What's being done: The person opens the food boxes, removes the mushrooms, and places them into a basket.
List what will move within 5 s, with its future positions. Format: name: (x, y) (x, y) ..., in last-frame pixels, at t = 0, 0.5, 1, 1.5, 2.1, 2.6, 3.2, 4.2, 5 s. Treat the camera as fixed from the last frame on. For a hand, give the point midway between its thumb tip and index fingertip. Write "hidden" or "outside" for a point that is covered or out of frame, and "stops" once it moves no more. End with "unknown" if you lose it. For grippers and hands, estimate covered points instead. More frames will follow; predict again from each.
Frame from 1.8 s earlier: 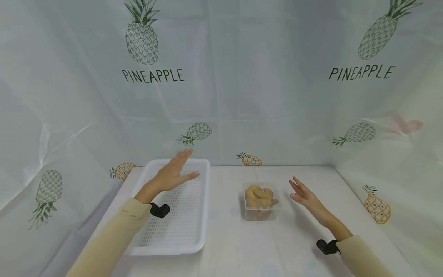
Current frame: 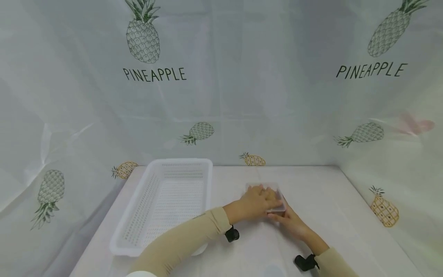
clear plastic food box lid: (267, 196) (267, 196) (267, 196) (267, 188) (263, 176) (262, 170) (260, 168) (259, 176) (258, 174)
left hand: (280, 212) (282, 212) (282, 212) (280, 197) (272, 174) (263, 161) (253, 156) (246, 173) (247, 168)

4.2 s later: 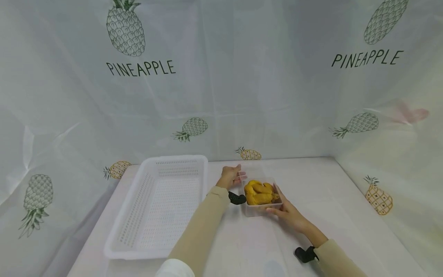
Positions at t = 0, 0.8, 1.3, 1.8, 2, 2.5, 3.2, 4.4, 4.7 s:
left hand: (242, 168) (242, 163) (245, 154) (265, 170) (269, 181) (272, 195) (270, 200) stops

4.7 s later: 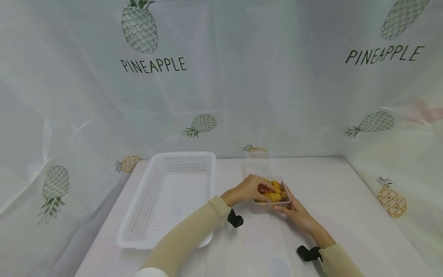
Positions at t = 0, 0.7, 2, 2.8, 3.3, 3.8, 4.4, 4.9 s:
yellow mushroom: (272, 187) (271, 187) (270, 185) (259, 173) (233, 165) (206, 162) (188, 173) (186, 185)
left hand: (276, 199) (276, 197) (275, 186) (264, 170) (239, 160) (209, 157) (191, 169) (186, 175)

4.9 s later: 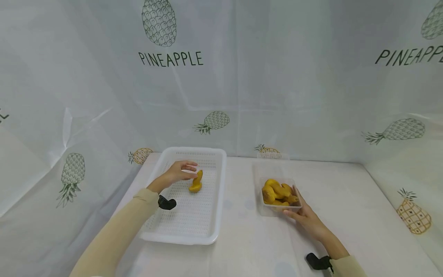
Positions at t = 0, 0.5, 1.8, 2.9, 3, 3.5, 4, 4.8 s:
yellow mushroom: (197, 182) (209, 184) stops
yellow mushroom: (278, 188) (278, 188) (278, 188) (283, 190) (283, 190) (283, 191) (284, 189) (277, 172)
left hand: (196, 171) (207, 162) (288, 185) (291, 194) (291, 194) (291, 194) (293, 189) (284, 167)

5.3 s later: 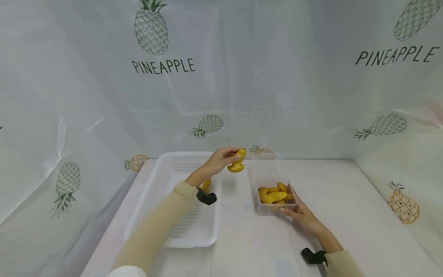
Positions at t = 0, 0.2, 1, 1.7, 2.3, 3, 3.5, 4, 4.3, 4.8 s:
yellow mushroom: (237, 161) (226, 159) (191, 173) (180, 200) stops
left hand: (242, 154) (230, 153) (193, 167) (201, 160) (228, 159) (264, 181) (277, 195) (278, 199) stops

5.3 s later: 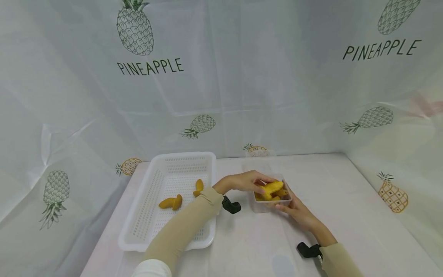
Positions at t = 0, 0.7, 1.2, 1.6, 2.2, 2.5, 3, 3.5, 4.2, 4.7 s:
yellow mushroom: (271, 189) (256, 168) (227, 158) (209, 159) (188, 169) (183, 173) (195, 182) stops
left hand: (273, 189) (257, 168) (227, 156) (208, 158) (186, 168) (181, 172) (178, 170) (193, 164) (232, 162) (262, 173)

